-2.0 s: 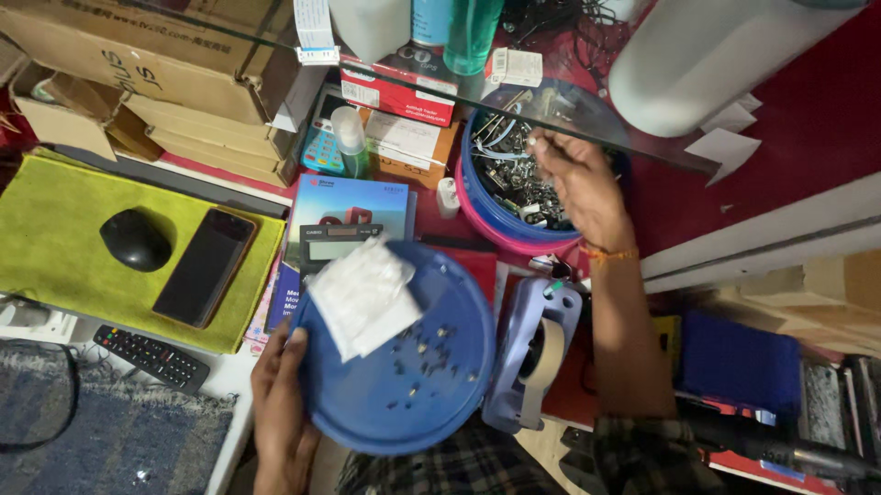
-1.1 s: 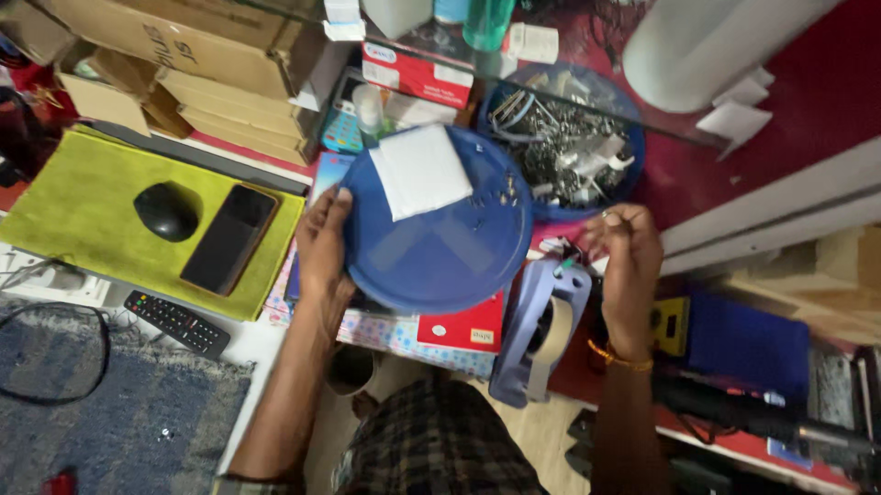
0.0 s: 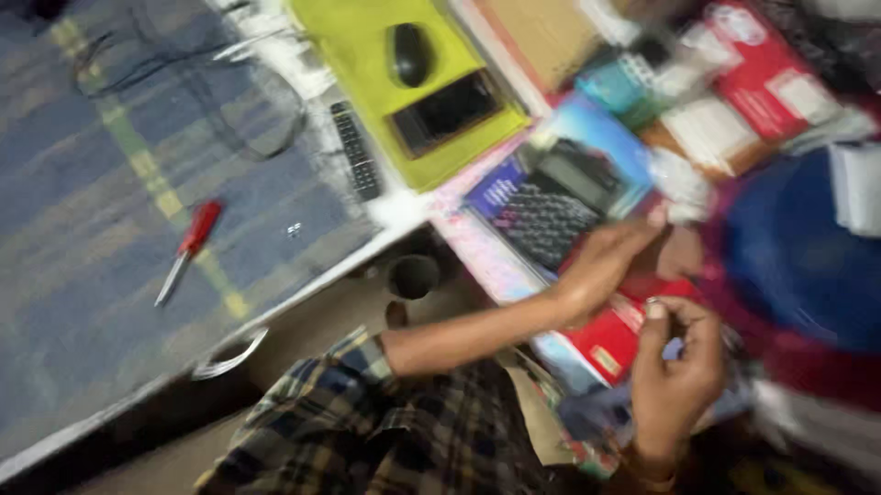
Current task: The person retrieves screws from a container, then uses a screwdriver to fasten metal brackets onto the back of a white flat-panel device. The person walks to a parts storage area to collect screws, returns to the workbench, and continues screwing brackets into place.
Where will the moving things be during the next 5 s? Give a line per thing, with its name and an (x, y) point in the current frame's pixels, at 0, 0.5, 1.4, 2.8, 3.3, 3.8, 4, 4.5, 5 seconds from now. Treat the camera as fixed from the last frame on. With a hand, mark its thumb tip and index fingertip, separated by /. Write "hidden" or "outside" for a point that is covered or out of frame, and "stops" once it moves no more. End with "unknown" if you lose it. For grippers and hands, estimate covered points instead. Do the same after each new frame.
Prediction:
red-handled screwdriver: (191, 245) (191, 245) (191, 245) outside outside outside outside outside outside
left hand: (651, 220)/(676, 239) (291, 288)/(314, 274) (249, 287)/(267, 274) outside outside outside outside outside outside
right hand: (651, 303)/(657, 300) (324, 248)/(316, 236) (265, 243)/(257, 234) outside outside outside outside outside outside

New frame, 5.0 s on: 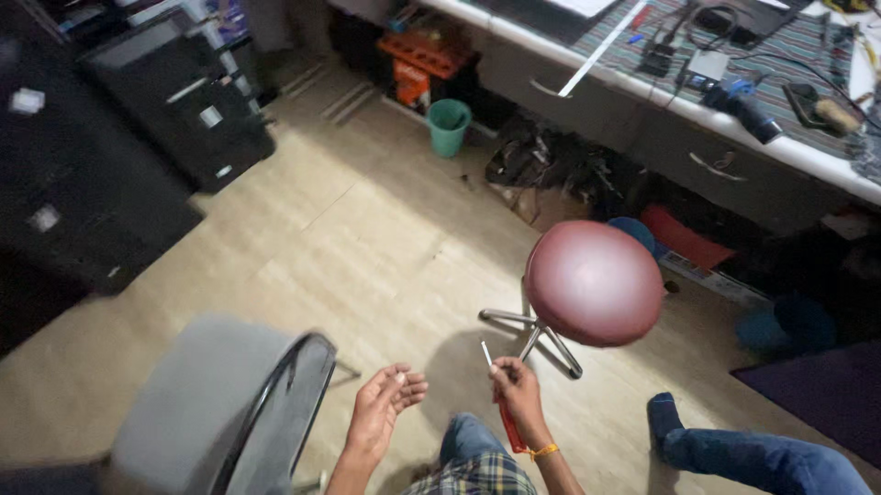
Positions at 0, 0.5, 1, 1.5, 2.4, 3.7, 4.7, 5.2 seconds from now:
red-handled screwdriver: (504, 406) (568, 172) (635, 126) (617, 71) (577, 25) (577, 6) (598, 12) (591, 20)
small dark screw: hidden hidden hidden hidden hidden (534, 12) (561, 7) (555, 14)
left hand: (396, 376)/(406, 367) (407, 208)/(413, 213) (440, 88)/(443, 95) (523, 7)/(527, 14) (531, 5)/(535, 11) (531, 8)/(536, 17) (508, 20)/(516, 13) (496, 12)/(498, 9)
right hand: (488, 363)/(488, 361) (576, 138)/(575, 141) (648, 91)/(656, 91) (629, 49)/(645, 43) (566, 3)/(561, 14) outside (575, 5)/(577, 8) (568, 11)/(569, 17)

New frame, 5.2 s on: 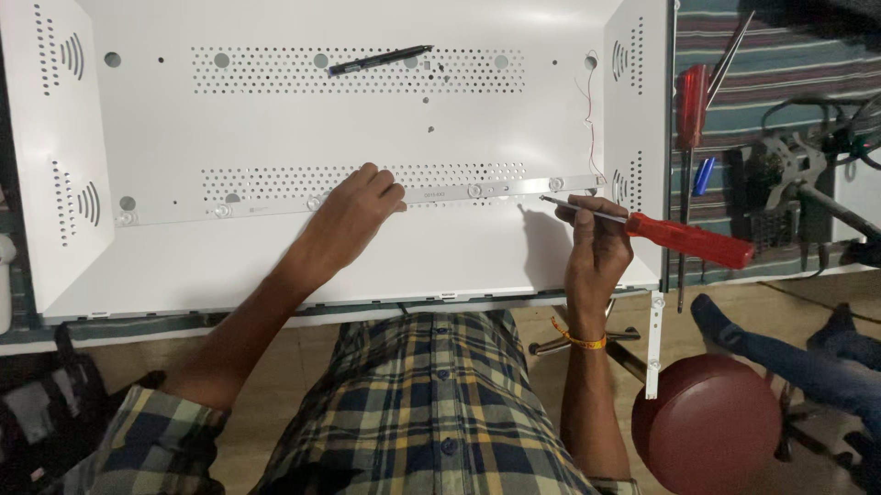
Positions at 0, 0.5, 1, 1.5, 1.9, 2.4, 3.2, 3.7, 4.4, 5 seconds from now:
red-handled screwdriver: (650, 227) (569, 189) (543, 175) (542, 170) (547, 156) (570, 155) (542, 177) (554, 163) (562, 178) (534, 175)
long white LED strip: (361, 201) (329, 177) (318, 170) (316, 170) (318, 169) (316, 170) (317, 170) (319, 171) (322, 173) (325, 177)
small dark screw: (542, 197) (482, 175) (474, 167) (472, 165) (470, 162) (476, 166) (474, 164) (477, 165) (480, 171) (480, 172)
left hand: (397, 212)/(395, 202) (370, 198)/(368, 188) (368, 189)/(364, 181) (368, 189)/(366, 178) (369, 189)/(366, 178) (369, 189)/(367, 178) (372, 188)/(367, 179) (373, 188)/(371, 180) (378, 190)/(375, 181) (379, 193)/(379, 182)
right hand: (583, 210)/(579, 200) (515, 181)/(513, 176) (500, 175)/(498, 165) (498, 171)/(495, 162) (500, 160)/(498, 150) (514, 159)/(518, 155) (497, 173)/(491, 162) (499, 167)/(506, 155) (504, 172)/(510, 163) (486, 170)/(496, 164)

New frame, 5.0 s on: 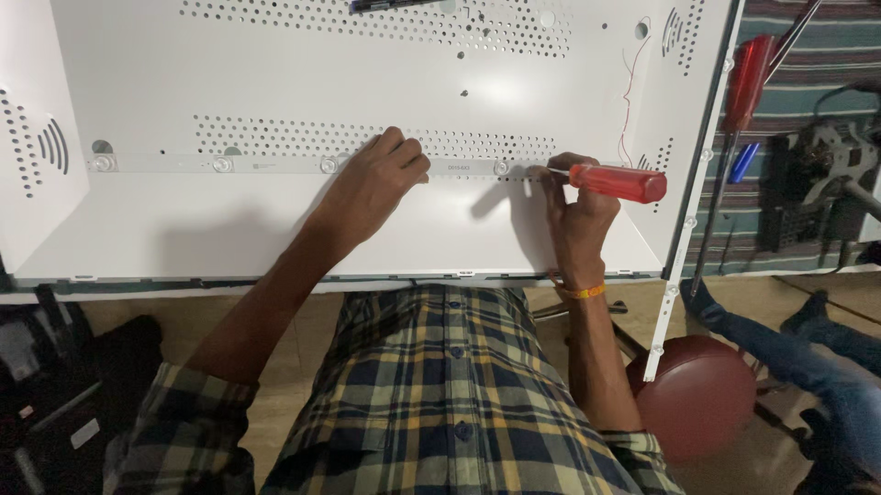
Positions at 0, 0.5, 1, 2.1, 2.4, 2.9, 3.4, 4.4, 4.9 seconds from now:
left hand: (419, 181)/(420, 169) (419, 183)/(417, 173) (419, 185)/(417, 175) (421, 183)/(420, 170) (422, 181)/(417, 166) (445, 184)/(430, 158) (502, 187)/(499, 172) (504, 188)/(500, 175) (501, 189)/(502, 181)

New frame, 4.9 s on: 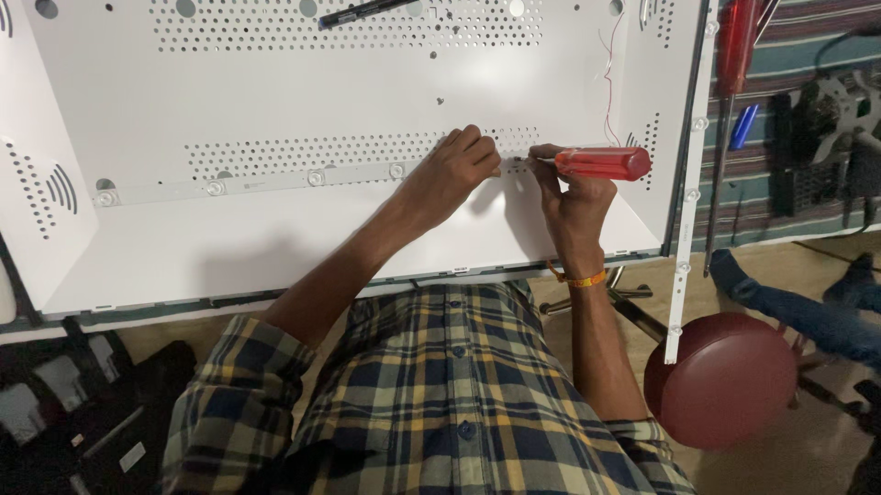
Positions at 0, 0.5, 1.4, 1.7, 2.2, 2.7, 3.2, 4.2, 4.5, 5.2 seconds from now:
red-handled screwdriver: (584, 162) (577, 167) (561, 159) (567, 156) (500, 137) (356, 162) (334, 143) (263, 112) (253, 112) (196, 86)
long white LED strip: (357, 175) (359, 175) (354, 157) (354, 157) (354, 157) (354, 157) (320, 146) (279, 137) (276, 134) (261, 126)
small dark screw: (439, 100) (439, 100) hidden hidden (381, 157) (275, 178) (216, 156) (168, 136) (170, 135) (130, 129)
left hand: (490, 174)/(489, 166) (493, 176)/(495, 161) (443, 96)/(435, 78) (434, 88)/(428, 81) (355, 158)/(375, 151) (266, 180)/(289, 170) (153, 169)/(136, 139) (121, 156)/(117, 130) (124, 156)/(119, 131) (38, 143)/outside
right hand: (535, 161)/(536, 151) (533, 159)/(528, 147) (520, 153)/(521, 141) (523, 147)/(523, 134) (417, 150)/(408, 138) (289, 172)/(288, 162) (273, 141)/(274, 137) (216, 126)/(208, 123) (215, 125)/(203, 122) (168, 114)/(158, 113)

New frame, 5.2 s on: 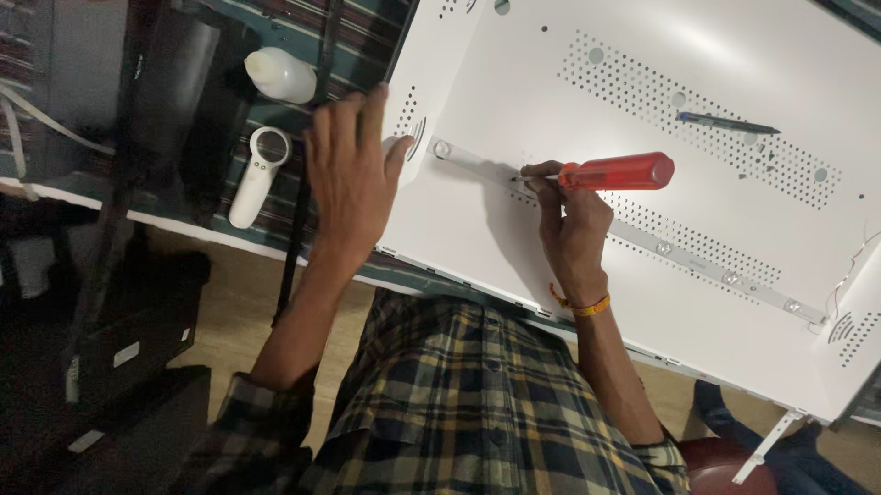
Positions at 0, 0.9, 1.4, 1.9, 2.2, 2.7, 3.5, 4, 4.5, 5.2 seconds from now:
red-handled screwdriver: (592, 175) (579, 190) (565, 187) (563, 193) (567, 196) (573, 185) (582, 173) (573, 193) (549, 170) (564, 168)
left hand: (413, 145)/(383, 93) (387, 178)/(379, 139) (387, 178)/(381, 134) (344, 178)/(333, 167) (375, 232)/(378, 229) (383, 230)/(387, 219) (384, 227)/(392, 221) (386, 228)/(391, 215) (390, 228)/(391, 210) (339, 226)/(396, 193)
right hand: (538, 175)/(533, 171) (532, 185)/(528, 175) (520, 186)/(526, 174) (514, 184)/(518, 174) (515, 185)/(519, 175) (522, 182)/(520, 167) (522, 186)/(525, 161) (517, 176)/(516, 162) (518, 174)/(532, 161) (566, 185)/(586, 152)

